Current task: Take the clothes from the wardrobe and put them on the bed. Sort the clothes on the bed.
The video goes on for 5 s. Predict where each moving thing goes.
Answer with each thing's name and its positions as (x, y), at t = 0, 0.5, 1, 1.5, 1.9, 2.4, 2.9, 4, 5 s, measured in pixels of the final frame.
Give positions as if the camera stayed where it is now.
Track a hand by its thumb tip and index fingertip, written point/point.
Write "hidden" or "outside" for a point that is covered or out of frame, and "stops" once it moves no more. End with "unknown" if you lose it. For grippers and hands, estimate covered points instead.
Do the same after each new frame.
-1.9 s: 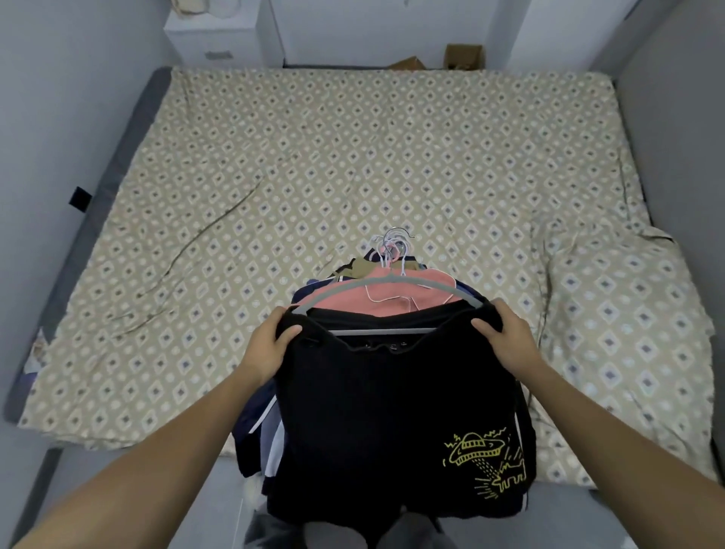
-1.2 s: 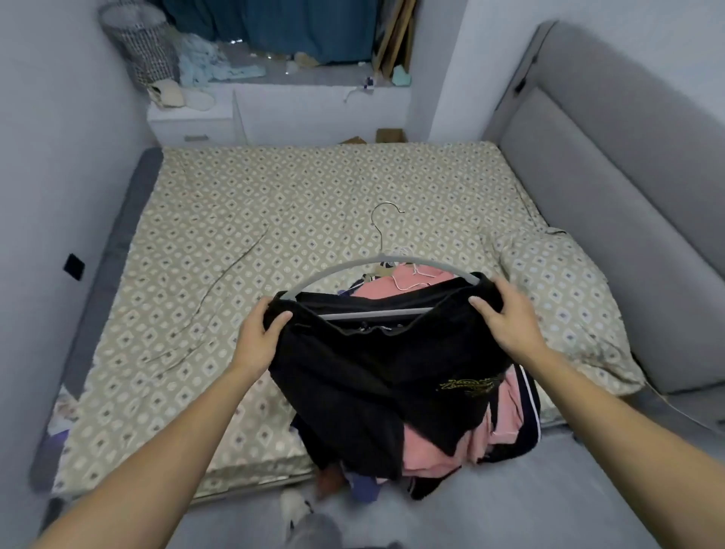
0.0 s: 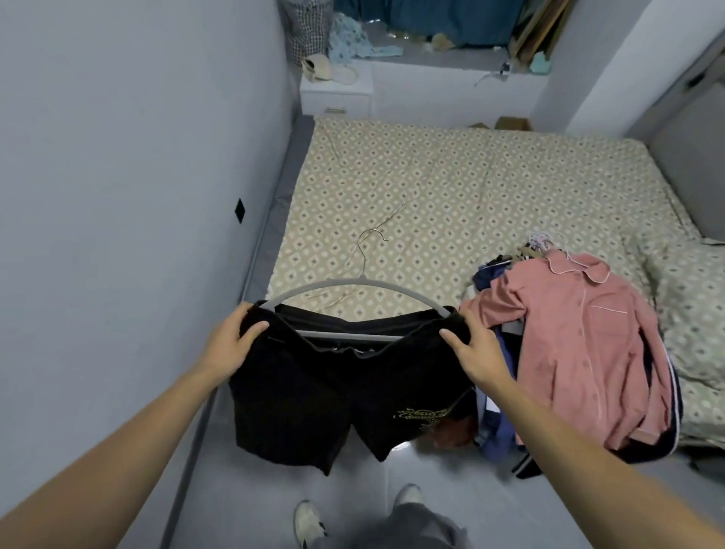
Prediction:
black shorts with yellow print on hanger: (346, 391) (349, 320) (349, 326) (364, 321) stops
pink pajama shirt on hanger: (583, 345) (583, 345) (583, 345) (583, 345) (583, 345) (583, 345) (583, 345) (536, 358) (713, 397)
left hand: (267, 323)/(267, 314) (291, 275)/(291, 271) (308, 268)/(303, 266) (361, 228)/(358, 219) (470, 236)/(466, 216) (606, 297)/(579, 270) (605, 276)/(575, 262) (540, 267)/(527, 264) outside
right hand: (440, 328)/(451, 319) (409, 276)/(415, 276) (398, 274)/(403, 270) (427, 257)/(438, 250) (534, 273)/(547, 263) (675, 335)/(679, 317) (713, 307)/(699, 299) (617, 278)/(615, 276) outside

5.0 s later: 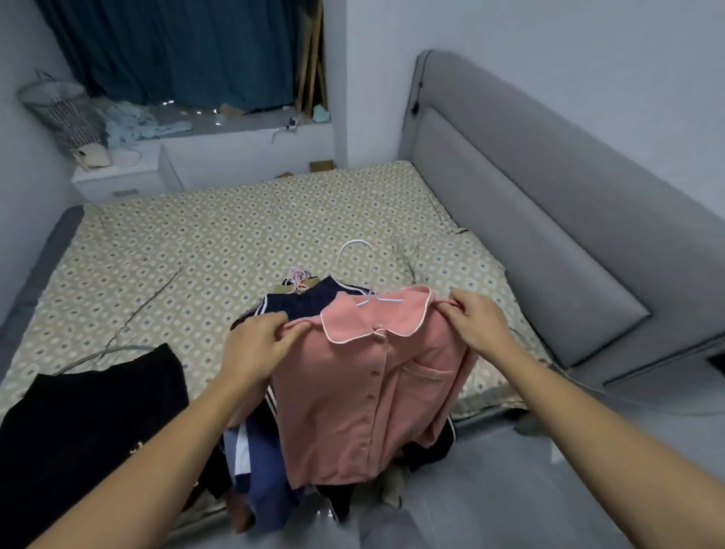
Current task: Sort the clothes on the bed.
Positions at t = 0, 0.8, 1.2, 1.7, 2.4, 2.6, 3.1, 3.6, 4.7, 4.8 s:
pink pajama shirt on hanger: (368, 391) (526, 373) (521, 336) (497, 312) (478, 312) (472, 305) stops
navy track pants with white stripes on hanger: (300, 303) (300, 303) (300, 303) (300, 303) (300, 303) (300, 303) (300, 303) (325, 337) (335, 301) (342, 301)
left hand: (307, 324)/(274, 342) (496, 309)/(465, 323) (497, 278)/(472, 291) (465, 241)/(448, 252) (434, 250)/(420, 250) (422, 252)/(405, 252) (354, 289)/(334, 286) (271, 308)/(257, 306) (258, 293)/(256, 302) (263, 305)/(256, 313)
right hand: (438, 303)/(460, 317) (622, 296)/(648, 313) (595, 264)/(614, 277) (535, 228)/(544, 235) (487, 237)/(484, 234) (466, 241)/(462, 236) (385, 273)/(383, 267) (342, 292)/(347, 282) (340, 243)/(355, 241) (336, 242)/(352, 239)

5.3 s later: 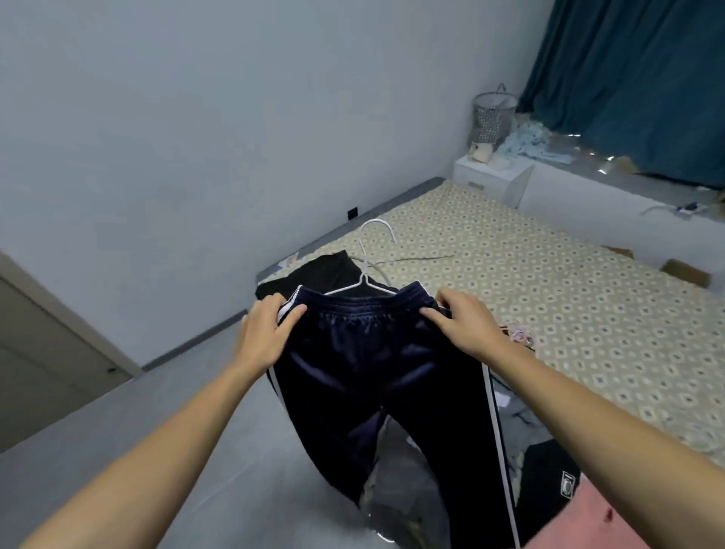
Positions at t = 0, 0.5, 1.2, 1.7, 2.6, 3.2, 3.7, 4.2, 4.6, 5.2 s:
navy track pants with white stripes on hanger: (379, 385) (254, 349) (263, 283) (306, 266) (338, 299) stops
gray rabbit T-shirt on hanger: (515, 430) (515, 430) (515, 430) (515, 430) (515, 430) (515, 430) (515, 430) (515, 430) (515, 430) (450, 416)
left hand: (302, 303)/(284, 321) (176, 283)/(163, 298) (230, 224)/(215, 235) (291, 204)/(281, 210) (345, 236)/(345, 233) (347, 207)/(359, 201) (363, 252)/(382, 248) (406, 293)/(417, 284) (445, 307)/(450, 296) (467, 326)/(463, 320)
right hand: (422, 311)/(446, 315) (279, 287)/(299, 290) (300, 249)/(312, 255) (338, 237)/(341, 240) (380, 264)/(387, 262) (366, 234)/(386, 235) (386, 295)/(415, 304) (443, 339)/(472, 346) (497, 362)/(523, 360) (521, 370)/(534, 369)

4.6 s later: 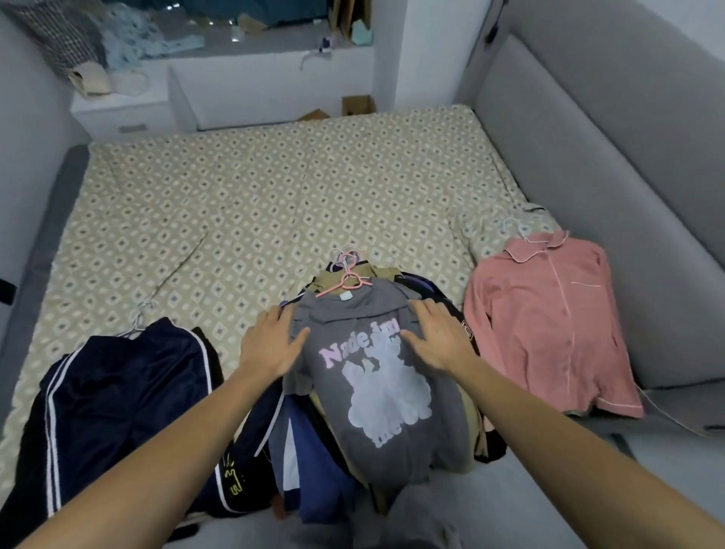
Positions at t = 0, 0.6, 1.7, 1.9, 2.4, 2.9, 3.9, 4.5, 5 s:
gray rabbit T-shirt on hanger: (379, 385) (376, 385) (416, 401) (456, 456) (645, 513) (712, 411) (589, 313) (566, 303) (566, 303)
left hand: (306, 327)/(292, 308) (316, 302)/(304, 299) (361, 327)/(354, 335) (412, 383)/(400, 382) (644, 433)/(612, 437) (646, 355)/(657, 356) (544, 240)/(541, 238) (524, 252)/(505, 243) (380, 318)/(366, 306)
right hand: (403, 329)/(412, 302) (385, 292)/(388, 279) (461, 299)/(467, 298) (531, 345)/(535, 350) outside outside (618, 229)/(623, 228) (567, 236)/(559, 226) (449, 283)/(443, 273)

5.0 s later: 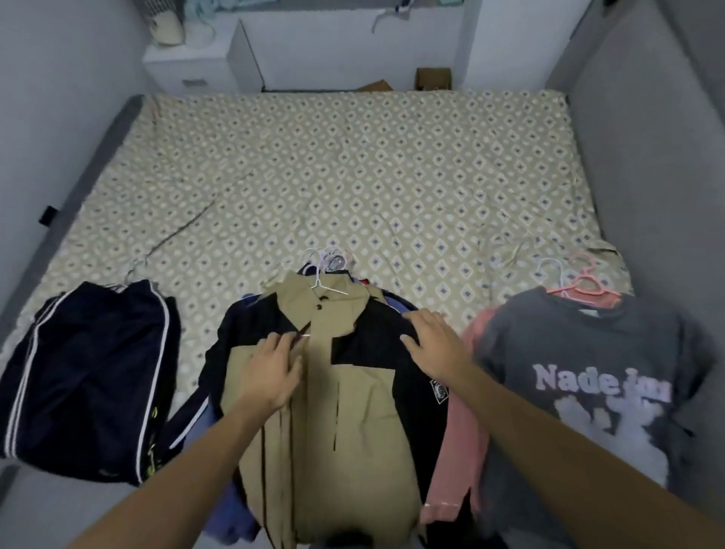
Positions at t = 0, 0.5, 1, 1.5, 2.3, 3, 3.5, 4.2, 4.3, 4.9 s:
khaki and black jacket on hanger: (334, 408) (334, 408) (330, 403) (319, 412) outside outside outside (598, 431) (584, 422) (572, 394)
left hand: (299, 355)/(293, 335) (268, 315)/(259, 300) (259, 302)/(251, 307) (190, 324)/(159, 347) outside outside outside (601, 319)/(587, 314) (584, 307)/(573, 298) (512, 290)/(499, 272)
right hand: (404, 335)/(406, 317) (371, 320)/(382, 303) (360, 306)/(367, 305) (361, 300)/(380, 313) outside outside outside outside outside (650, 286)/(643, 278)

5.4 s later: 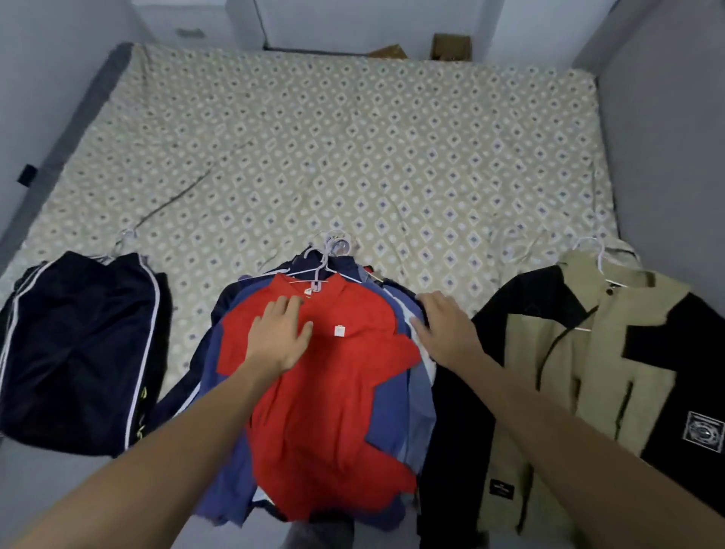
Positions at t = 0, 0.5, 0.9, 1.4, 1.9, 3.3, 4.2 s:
red polo shirt on hanger: (323, 396) (323, 396) (304, 380) (296, 423) outside (633, 442) (610, 402)
left hand: (309, 324)/(298, 307) (272, 293)/(261, 290) (271, 293)/(265, 295) (257, 315)/(241, 333) outside (620, 317)/(595, 317) (315, 316)/(306, 298)
right hand: (413, 317)/(419, 304) (353, 300)/(365, 285) (344, 299)/(356, 305) (364, 312)/(382, 321) outside outside (401, 311)/(406, 292)

